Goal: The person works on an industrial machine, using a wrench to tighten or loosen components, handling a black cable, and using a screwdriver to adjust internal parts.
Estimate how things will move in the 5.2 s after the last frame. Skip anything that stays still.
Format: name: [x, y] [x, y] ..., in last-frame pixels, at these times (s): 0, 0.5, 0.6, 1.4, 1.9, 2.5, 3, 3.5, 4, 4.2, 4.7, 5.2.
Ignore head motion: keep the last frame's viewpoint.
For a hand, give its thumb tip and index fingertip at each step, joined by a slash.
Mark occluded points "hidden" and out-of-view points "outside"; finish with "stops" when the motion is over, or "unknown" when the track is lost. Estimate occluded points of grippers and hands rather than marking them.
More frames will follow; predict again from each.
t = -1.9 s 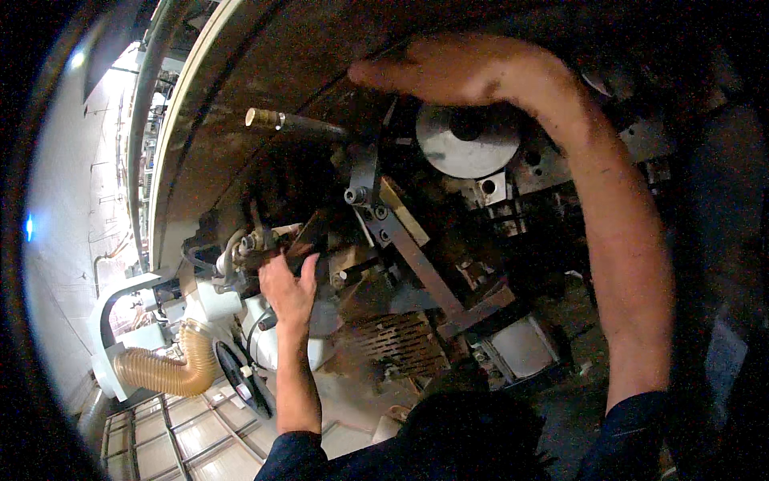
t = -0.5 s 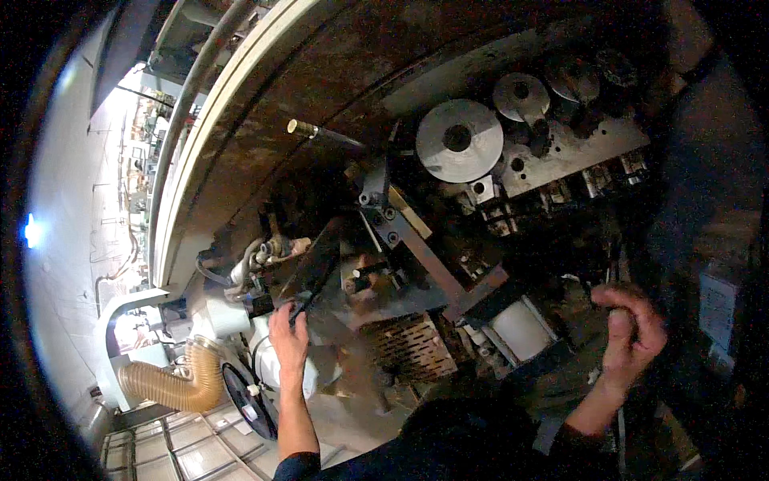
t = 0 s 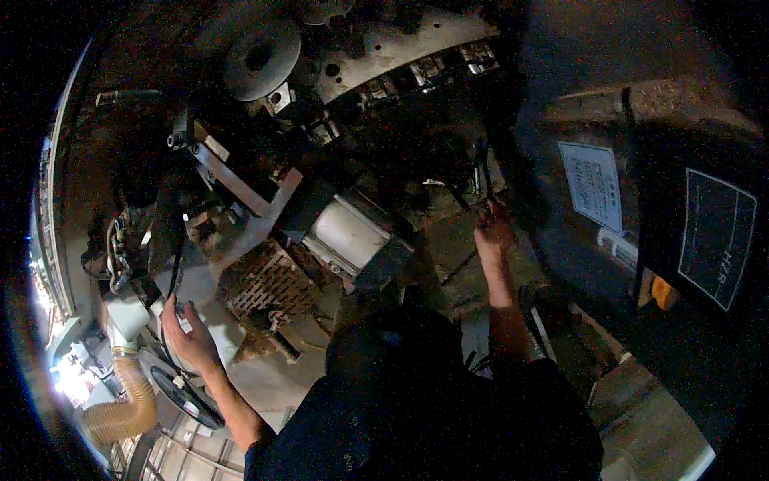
yellow and black utility knife: hidden [226, 301] [226, 301] [226, 301] [196, 342] [318, 167] [326, 174] [361, 194] [329, 149] [291, 128] [262, 123] [255, 132]
left hand: [185, 305]/[170, 296] [202, 356]/[197, 349] [221, 361]/[216, 354] [242, 300]/[230, 291] [218, 353]/[192, 338] [334, 221]/[331, 170] [315, 186]/[344, 181] [297, 182]/[363, 167] [295, 183]/[355, 182] [324, 243]/[349, 230] [348, 283]/[361, 267] [335, 282]/[350, 269]
right hand: [481, 216]/[490, 202] [492, 212]/[500, 199] [481, 222]/[485, 214] [475, 292]/[479, 278] [296, 389]/[261, 315] [379, 275]/[372, 165] [371, 304]/[380, 198] [409, 248]/[406, 182] [325, 199]/[317, 109] [325, 151]/[270, 109] [296, 141]/[237, 129] [282, 164]/[230, 141]

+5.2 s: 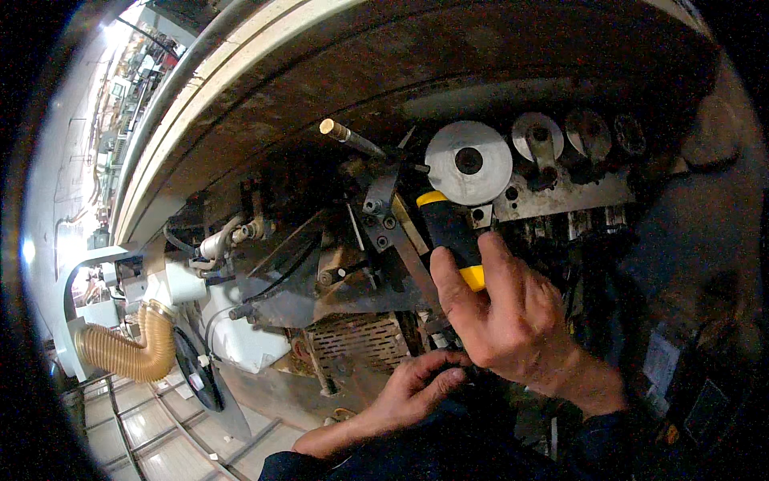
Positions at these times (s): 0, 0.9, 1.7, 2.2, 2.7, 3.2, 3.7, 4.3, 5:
yellow and black utility knife: [451, 238] [471, 254] [441, 239] [441, 238] [458, 247] [454, 243] [475, 262] [448, 226] [440, 236]
left hand: [461, 375]/[468, 365] [371, 316]/[369, 294] [435, 275]/[442, 222] [438, 271]/[440, 220] [452, 275]/[462, 228] [444, 274]/[454, 221] [445, 339]/[458, 306] [351, 196]/[322, 144] [316, 138]/[310, 113]
right hand: [476, 285]/[446, 250] [516, 294]/[485, 259] [488, 279]/[469, 247] [489, 273]/[471, 243] [502, 284]/[492, 248] [491, 287]/[490, 248] [511, 297]/[511, 254] [488, 260]/[482, 222] [479, 274]/[470, 230]

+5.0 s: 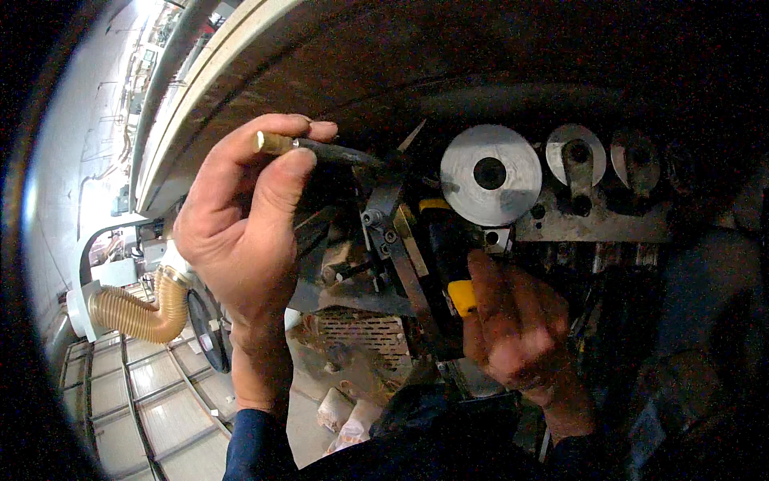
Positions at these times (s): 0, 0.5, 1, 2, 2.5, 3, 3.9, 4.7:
yellow and black utility knife: [448, 253] [451, 250] [482, 323] [468, 244] [468, 272] [458, 256] [443, 253] [599, 386]
left hand: [298, 148]/[291, 118] [295, 149]/[291, 118] [302, 150]/[294, 122] [302, 159]/[293, 127] [292, 156]/[286, 123] [290, 152]/[286, 121] [299, 157]/[291, 124] [310, 138]/[311, 111]
right hand: [482, 304]/[478, 257] [472, 296]/[480, 267] [500, 384]/[514, 319] [485, 307]/[486, 248] [496, 333]/[493, 268] [500, 311]/[486, 252] [461, 301]/[477, 257] [578, 420]/[603, 403]

